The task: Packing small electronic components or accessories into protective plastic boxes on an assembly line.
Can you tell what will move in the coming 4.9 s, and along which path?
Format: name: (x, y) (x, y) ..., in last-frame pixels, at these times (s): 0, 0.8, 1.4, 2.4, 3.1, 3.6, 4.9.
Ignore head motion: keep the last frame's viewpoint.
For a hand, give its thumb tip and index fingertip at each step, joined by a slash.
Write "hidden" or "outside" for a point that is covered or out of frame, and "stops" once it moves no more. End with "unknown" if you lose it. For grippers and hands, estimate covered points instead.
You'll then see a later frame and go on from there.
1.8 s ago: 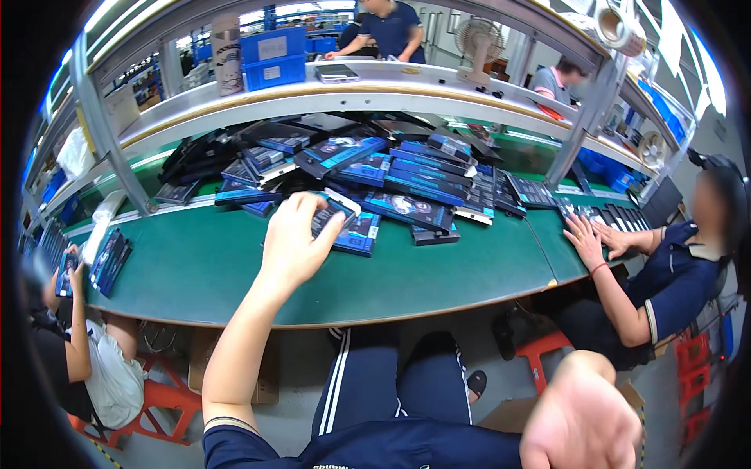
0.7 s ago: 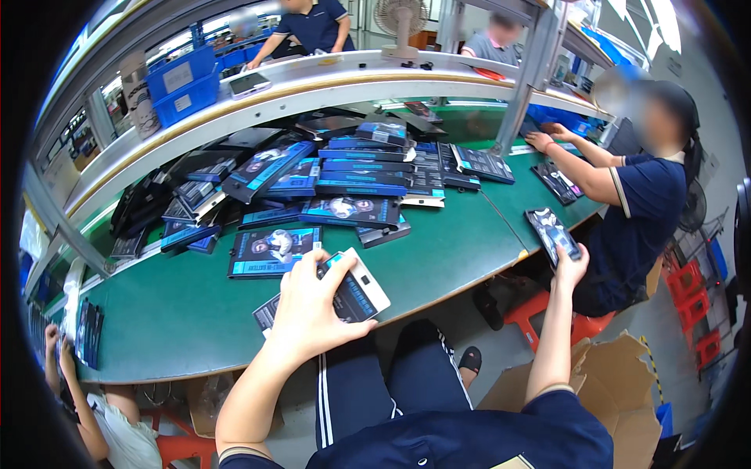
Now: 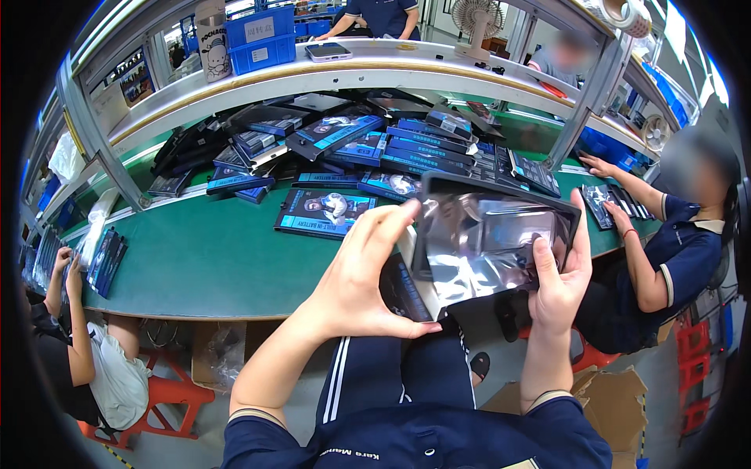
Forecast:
blue and black retail box: (399, 281) (410, 229) (414, 241) (252, 260) stops
blue and black retail box: (326, 212) (326, 212) (326, 212) (400, 283) (390, 266) (410, 264) (389, 250)
black tray with bagged parts: (598, 206) (598, 206) (598, 206) (595, 208) (507, 260) (469, 239) hidden
left hand: (427, 319)/(422, 210) (436, 247)/(388, 212) (405, 272)/(392, 212) (382, 337)/(408, 280) (411, 306)/(421, 242) (423, 315)/(409, 202) (377, 228)/(355, 225)
right hand: (540, 239)/(572, 192) (447, 208)/(440, 199) (420, 239)/(448, 216) (584, 220)/(599, 216) (535, 246)/(550, 230) (500, 235)/(501, 219) (406, 236)/(428, 229)

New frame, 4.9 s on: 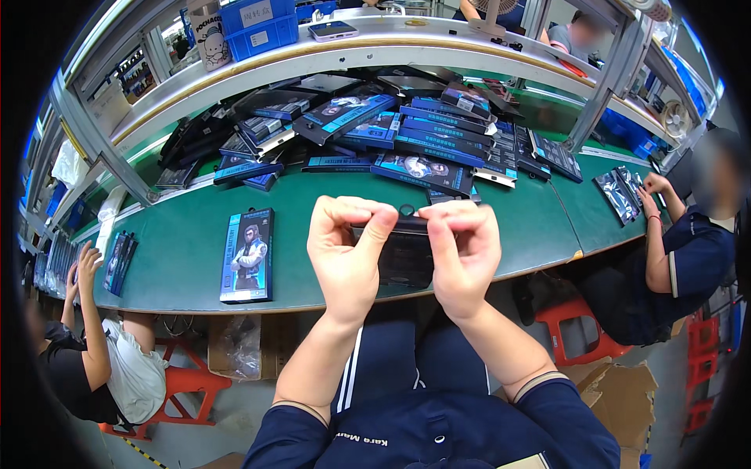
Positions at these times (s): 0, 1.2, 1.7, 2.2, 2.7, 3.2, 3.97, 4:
blue and black retail box: (401, 252) (244, 259) stops
blue and black retail box: (344, 117) (407, 277) (391, 283) (420, 277) (410, 252) (403, 211) (413, 232) (414, 233)
black tray with bagged parts: (617, 196) (613, 198) (580, 241) (502, 226) (481, 206) hidden hidden hidden
left hand: (388, 221)/(365, 220) (389, 294)/(387, 266) (424, 313)/(428, 251) (439, 318)/(436, 212) (431, 286)/(396, 159) (450, 246)/(352, 165) (390, 204)/(378, 190) (391, 206)/(376, 193)
right hand: (420, 229)/(444, 222) (605, 209)/(616, 207) (591, 242)/(593, 243) (527, 231)/(533, 206) (507, 213)/(528, 125) (437, 229)/(438, 212) (427, 208)/(450, 193) (420, 215)/(449, 200)

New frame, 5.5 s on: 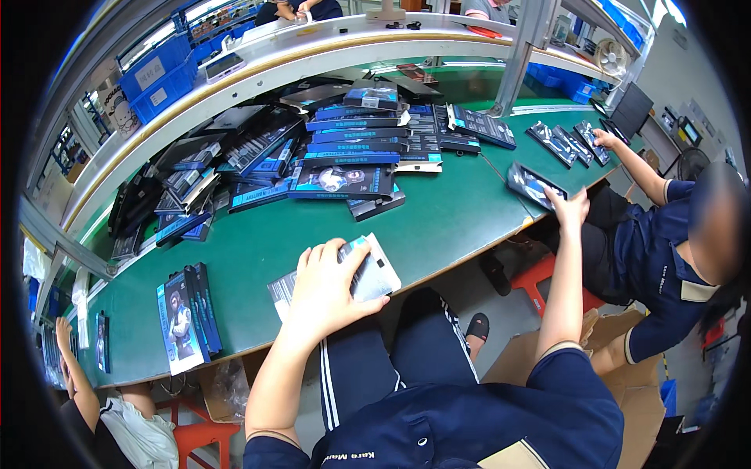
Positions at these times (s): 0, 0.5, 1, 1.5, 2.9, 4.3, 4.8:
blue and black retail box: (338, 279) (343, 293) (306, 314) (329, 244) (167, 314) (167, 328) (167, 328)
blue and black retail box: (341, 181) (341, 181) (341, 181) (341, 181) (320, 183) (331, 278) (295, 322)
black tray with bagged parts: (536, 188) (436, 240) (425, 238) hidden hidden hidden hidden
black tray with bagged parts: (552, 143) (552, 143) (552, 143) (552, 143) (552, 143) (411, 227) (378, 251)
left hand: (374, 303)/(356, 251) (385, 326)/(343, 233) (362, 332)/(311, 221) (384, 270)/(272, 197) (203, 325)/(154, 306) (373, 304)/(317, 224) (358, 333)/(274, 221)
right hand: (540, 188)/(557, 192) (449, 230)/(447, 209) (439, 213)/(443, 145) (345, 238)/(334, 181) (347, 214)/(347, 171) (443, 206)/(443, 184) (418, 217)/(427, 134)

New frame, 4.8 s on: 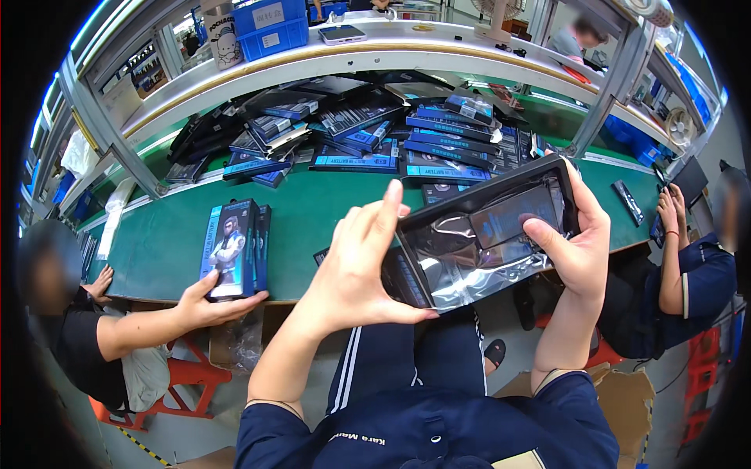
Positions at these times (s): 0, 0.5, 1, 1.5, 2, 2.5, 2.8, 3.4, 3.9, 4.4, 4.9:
blue and black retail box: (397, 276) (406, 233) (403, 238) (400, 225) (231, 243) (233, 253) stops
blue and black retail box: (441, 192) (441, 192) (441, 192) (441, 192) (442, 202) (437, 247) (425, 216) (404, 253) (451, 279) (430, 287) (414, 225)
black tray with bagged parts: (628, 202) (628, 202) (628, 202) (628, 202) (628, 202) (628, 202) (624, 198) (598, 232) (499, 254) (535, 245) hidden
left hand: (424, 311)/(398, 180) (436, 253)/(367, 209) (383, 217)/(365, 220) (391, 235)/(363, 212) (259, 267)/(233, 239) (418, 305)/(455, 267) (419, 240)/(435, 219) (429, 289)/(434, 239) (461, 311)/(460, 206) (441, 309)/(434, 187) (441, 245)/(375, 201)
right hand: (521, 219)/(544, 153) (427, 230)/(419, 198) (421, 229)/(445, 220) (410, 224)/(437, 190) (418, 236)/(440, 203) (532, 232)/(537, 214) (610, 209)/(625, 211) (607, 246)/(618, 252) (504, 255)/(502, 248) (537, 235)/(551, 183) (428, 213)/(422, 192)

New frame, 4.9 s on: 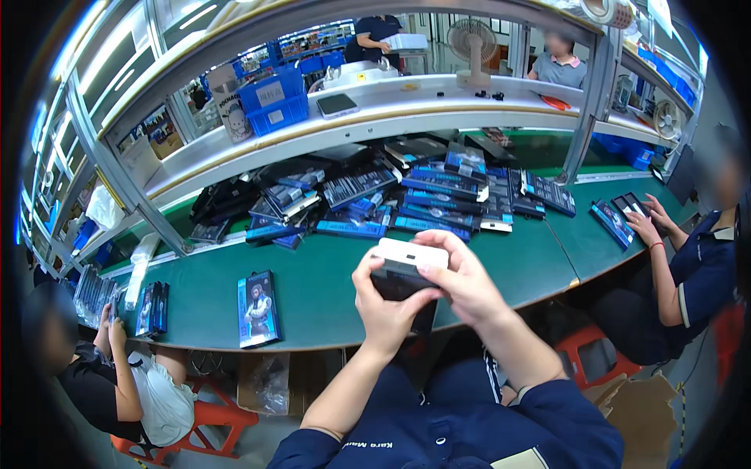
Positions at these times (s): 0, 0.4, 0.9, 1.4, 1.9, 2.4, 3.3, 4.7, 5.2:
blue and black retail box: (257, 308) (257, 308) (257, 308) (257, 308) (203, 297) (198, 299) (198, 299) hidden hidden
blue and black retail box: (407, 281) (400, 293) (394, 301) (250, 300) (192, 297) (184, 305) (184, 305) (184, 305) hidden
blue and black retail box: (352, 224) (352, 224) (352, 224) (352, 224) (352, 224) (352, 224) (380, 299) (320, 249) (320, 249)
blue and black retail box: (611, 223) (611, 223) (611, 223) (611, 223) (611, 223) (611, 223) (598, 220) (191, 266) (186, 292)
left hand: (438, 292)/(378, 260) (370, 272)/(341, 253) (387, 329)/(373, 271) (275, 322)/(231, 292) (209, 314)/(181, 288) (352, 255)/(350, 240) (394, 357)/(402, 333) (224, 284)/(193, 258) (228, 275)/(207, 258)
right hand: (422, 267)/(417, 249) (397, 284)/(410, 267) (394, 265)/(397, 246) (343, 310)/(335, 287) (347, 303)/(345, 291) (337, 294)/(344, 292) (593, 227)/(602, 232) (459, 288)/(466, 287) (450, 287)/(457, 287)

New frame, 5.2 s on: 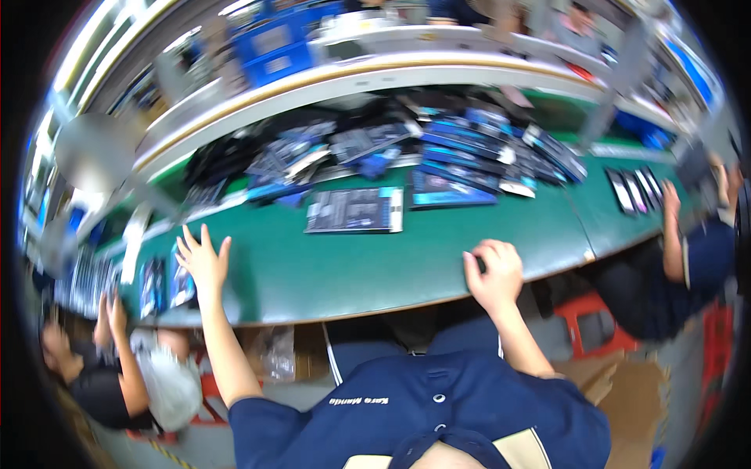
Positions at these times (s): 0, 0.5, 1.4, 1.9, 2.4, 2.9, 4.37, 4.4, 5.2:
left hand: (228, 243)/(204, 226) (344, 141)/(370, 155) (343, 146)/(368, 168) (336, 145)/(362, 167) (338, 147)/(364, 167) (337, 147)/(364, 163) (320, 146)/(375, 120) (321, 146)/(375, 120) (326, 146)/(381, 124)
right hand: (470, 255)/(478, 255) (381, 306)/(375, 281) (360, 297)/(333, 263) (356, 312)/(345, 283) (350, 308)/(337, 276) (348, 298)/(336, 269) (349, 302)/(333, 271) stops

